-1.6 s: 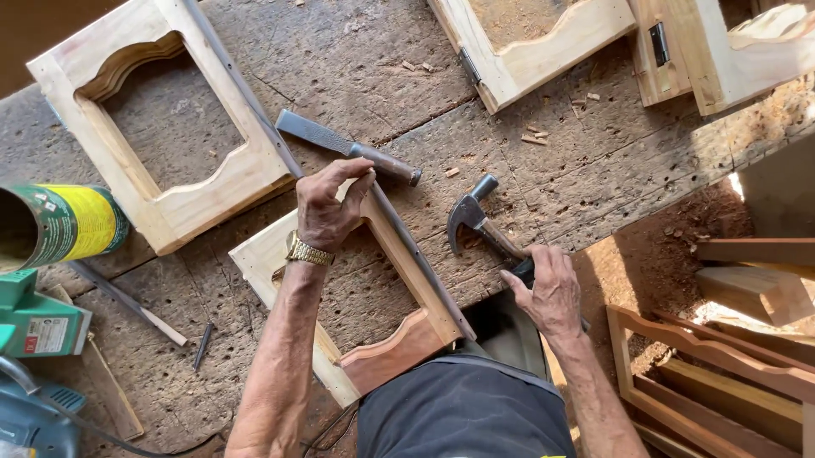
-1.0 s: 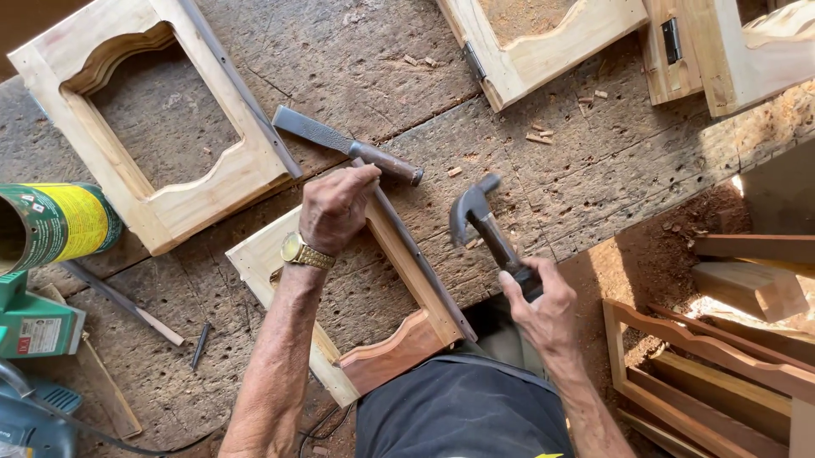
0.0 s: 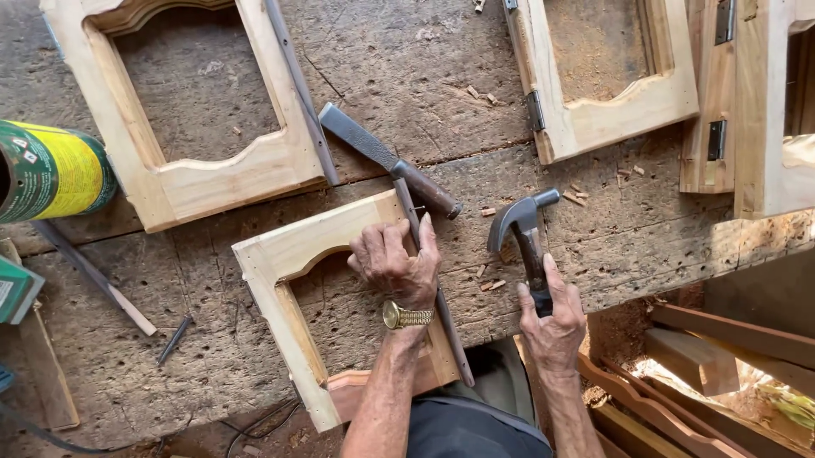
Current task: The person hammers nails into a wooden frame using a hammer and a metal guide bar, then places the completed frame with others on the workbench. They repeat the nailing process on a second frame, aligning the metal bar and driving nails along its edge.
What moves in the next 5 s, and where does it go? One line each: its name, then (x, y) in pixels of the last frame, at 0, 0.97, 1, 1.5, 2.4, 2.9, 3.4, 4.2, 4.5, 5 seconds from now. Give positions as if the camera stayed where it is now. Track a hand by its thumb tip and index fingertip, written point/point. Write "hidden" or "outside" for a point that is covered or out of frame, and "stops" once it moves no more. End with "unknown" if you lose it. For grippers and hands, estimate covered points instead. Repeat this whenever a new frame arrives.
wooden frame with one reddish rail: (346, 305) (372, 290) (372, 290) (372, 283) (374, 291) (373, 291) (378, 288) (382, 286) (382, 282) (374, 282)
dark narrow guide bar: (436, 288) (442, 241) (442, 240) (443, 233) (442, 232) (446, 237) stops
left hand: (426, 212)/(409, 225) (428, 188)/(431, 183) (428, 187)/(431, 183) (427, 183)/(430, 182) (427, 202)/(438, 189) (421, 199)/(433, 188) (428, 195)/(444, 187) (421, 188)/(428, 169) (424, 195)/(428, 175) (416, 195)/(427, 181)
right hand: (518, 287)/(543, 260) (430, 226)/(437, 215) (430, 226)/(438, 214) (432, 223)/(439, 217) (428, 224)/(438, 216) (432, 221)/(439, 216) (435, 220)/(442, 215) (439, 220)/(445, 217) (437, 219)/(444, 216) (432, 219)/(440, 217)

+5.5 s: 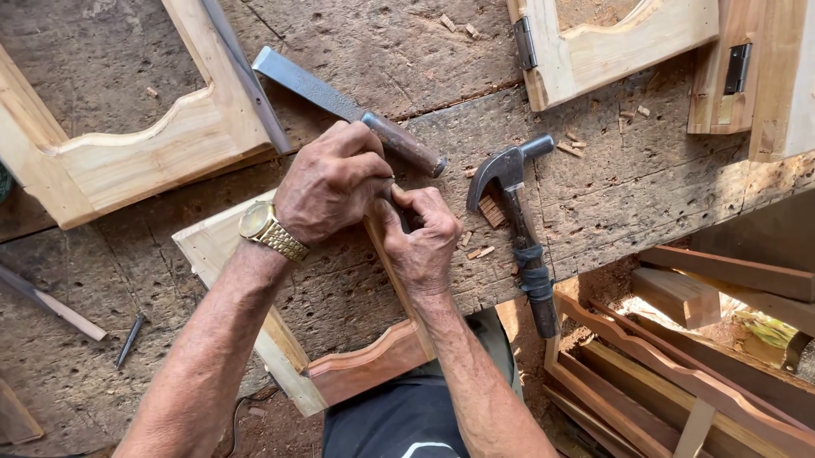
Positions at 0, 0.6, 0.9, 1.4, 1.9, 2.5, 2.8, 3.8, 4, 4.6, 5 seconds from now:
claw hammer: (523, 230) (523, 230) (518, 227) (457, 247) (462, 267) (464, 273) (458, 266) (471, 240) (445, 235) (443, 233) (449, 248)
wooden frame with one reddish rail: (309, 290) (321, 282) (316, 281) (310, 275) (303, 281) (304, 284) (303, 279) (299, 266) (311, 289) (309, 284) (309, 299)
dark narrow guide bar: (405, 223) (414, 259) (410, 258) (404, 248) (397, 254) (397, 243) (393, 229) (390, 237) (397, 253) (397, 251) (399, 264)
left hand: (390, 179)/(383, 177) (383, 168)/(380, 170) (384, 166)/(379, 169) (366, 178)/(372, 170) (363, 182)/(367, 179) (382, 206)/(368, 156) (385, 198)/(353, 103) (393, 202)/(351, 121) (397, 208)/(352, 127) stops
right hand: (377, 202)/(387, 196) (423, 212)/(466, 191) (501, 235)/(524, 234) (443, 273)/(458, 220) (442, 287)/(467, 235) (423, 289)/(461, 261) (422, 285)/(455, 258) (459, 287)/(476, 231) (437, 272)/(449, 215) (434, 273)/(447, 218) (443, 285)/(462, 232)

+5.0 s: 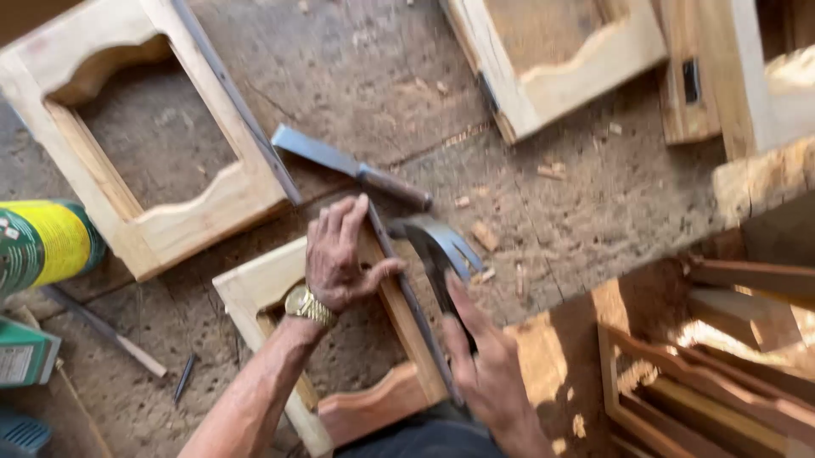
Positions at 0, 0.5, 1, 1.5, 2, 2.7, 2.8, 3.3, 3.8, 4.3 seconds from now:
claw hammer: (446, 286) (472, 304) (506, 305) (433, 283) (445, 300) (429, 279) (444, 296) (490, 292) (503, 283) (423, 289)
wooden frame with one reddish rail: (334, 333) (329, 318) (328, 326) (327, 326) (327, 332) (328, 324) (331, 328) (324, 321) (323, 310) (323, 322)
dark narrow guide bar: (413, 303) (409, 286) (409, 296) (409, 292) (409, 299) (411, 291) (413, 298) (409, 290) (408, 281) (410, 297)
right hand: (447, 321)/(458, 272) (462, 351)/(478, 311) (468, 344)/(493, 306) (441, 327)/(445, 278) (445, 340)/(453, 296) (437, 325)/(440, 279) (444, 336)/(452, 292) (465, 340)/(488, 303) (464, 323)/(483, 286) (434, 325)/(436, 284)

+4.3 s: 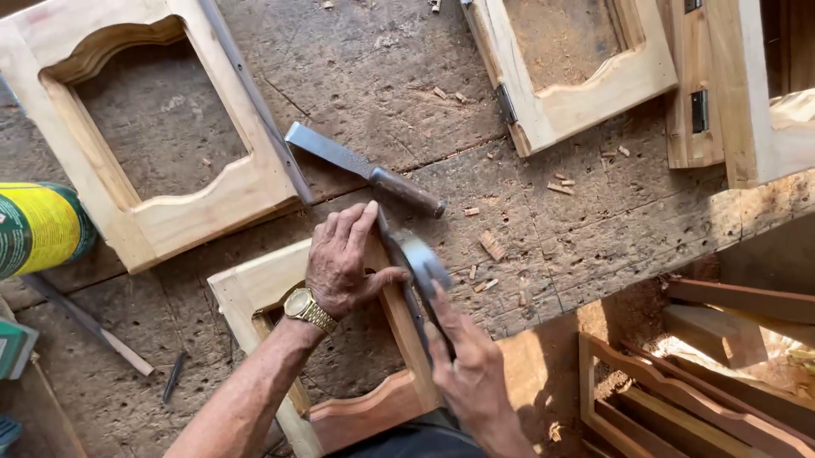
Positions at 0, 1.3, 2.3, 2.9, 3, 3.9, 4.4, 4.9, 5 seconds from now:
claw hammer: (430, 305) (431, 309) (469, 420) (531, 432) (540, 421) (547, 339) (560, 328) (560, 280) (550, 278)
wooden frame with one reddish rail: (326, 336) (322, 341) (312, 323) (362, 322) (372, 321) (394, 313) (389, 311) (379, 308) (379, 308)
dark narrow guide bar: (415, 312) (410, 316) (405, 310) (424, 278) (431, 277) (449, 266) (447, 266) (435, 261) (435, 261)
left hand: (410, 273)/(371, 204) (407, 281)/(367, 212) (419, 291)/(400, 273) (428, 285)/(411, 253) (415, 281)/(421, 242) (449, 295)/(449, 257) (443, 289)/(447, 254) (428, 305)/(425, 246) (360, 329)/(326, 295)
right hand: (441, 341)/(446, 301) (428, 347)/(435, 304) (467, 444)/(483, 397) (517, 429)/(548, 387) (527, 422)/(553, 379) (537, 331)/(529, 291) (549, 329)/(535, 286) (545, 281)/(565, 255) (537, 286)/(562, 265)

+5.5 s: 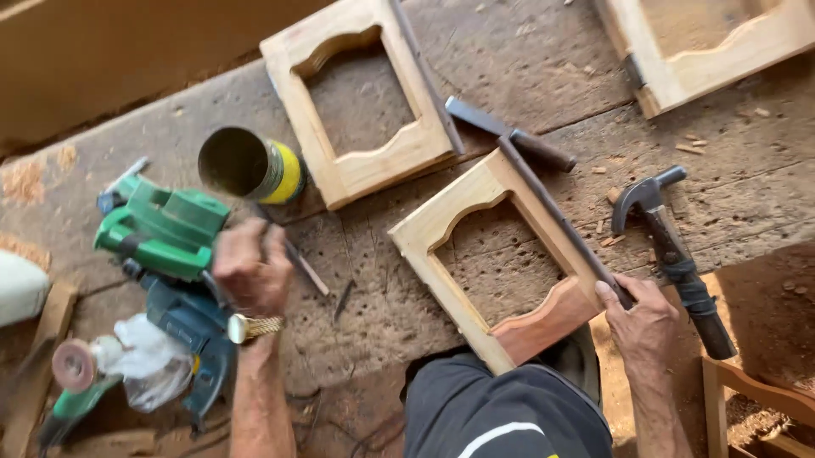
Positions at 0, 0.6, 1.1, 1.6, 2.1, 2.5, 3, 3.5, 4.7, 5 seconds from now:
claw hammer: (671, 252) (671, 252) (671, 252) (671, 252) (671, 252) (638, 233) (702, 362) (663, 338) (667, 335) (660, 256)
wooden frame with one reddish rail: (502, 257) (477, 261) (459, 254) (488, 252) (485, 256) (479, 248) (477, 245) (474, 247) (475, 239) (449, 239)
dark narrow guide bar: (564, 223) (542, 224) (503, 209) (526, 208) (521, 210) (517, 207) (516, 204) (514, 207) (508, 191) (490, 193)
left hand: (268, 228)/(256, 218) (355, 294)/(383, 281) (376, 287)/(368, 285) (591, 263)/(600, 262) (585, 264)/(592, 268) (576, 268)/(570, 273) (571, 269)/(586, 258) (565, 275)/(580, 263) (527, 302)/(501, 258) (504, 324)/(493, 284)
right hand: (599, 290)/(615, 275) (589, 302)/(597, 290) (579, 288)/(574, 277) (592, 280)/(602, 266) (586, 281)/(590, 272) (587, 226)/(618, 216) (653, 363)/(651, 348) (617, 365)/(643, 332) (623, 343)/(634, 340) (631, 273)/(666, 245)

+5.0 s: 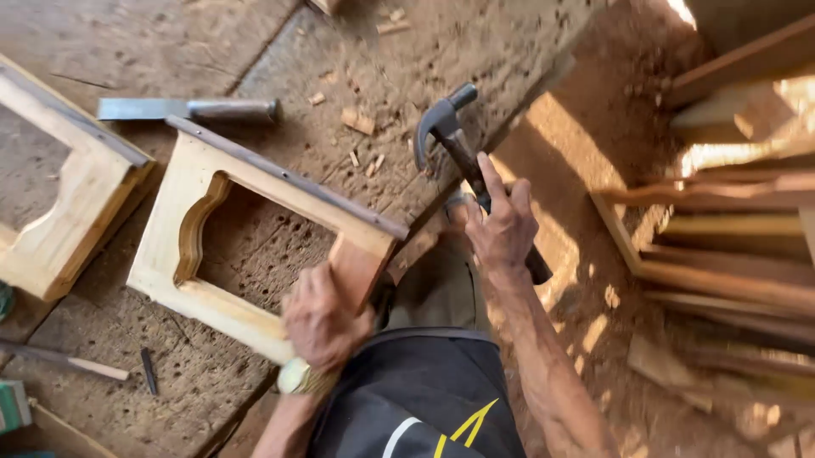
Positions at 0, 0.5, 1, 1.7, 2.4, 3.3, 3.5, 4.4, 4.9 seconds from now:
claw hammer: (474, 176) (436, 170) (437, 172) (435, 171) (432, 172) (372, 231) stops
wooden frame with one reddish rail: (261, 244) (123, 285) (120, 276) (91, 272) (152, 287) (159, 284) (160, 288) (177, 257) (159, 259)
dark narrow guide bar: (287, 177) (152, 177) (139, 180) (113, 158) (185, 184) (194, 181) (191, 186) (214, 168) (199, 172)
left hand: (364, 303)/(333, 269) (102, 361)/(115, 282) (95, 365)/(102, 291) (69, 333)/(71, 285) (174, 339)/(176, 307) (191, 325)/(184, 310) (195, 326)/(187, 314) (198, 315)/(190, 262) (181, 314)/(180, 262)
right hand: (471, 198)/(483, 160) (450, 209)/(450, 166) (448, 209)/(446, 168) (448, 207)/(446, 166) (443, 209)/(446, 166) (251, 293)/(233, 223) (238, 296)/(223, 222) (231, 277)/(245, 222) (233, 267)/(235, 212)

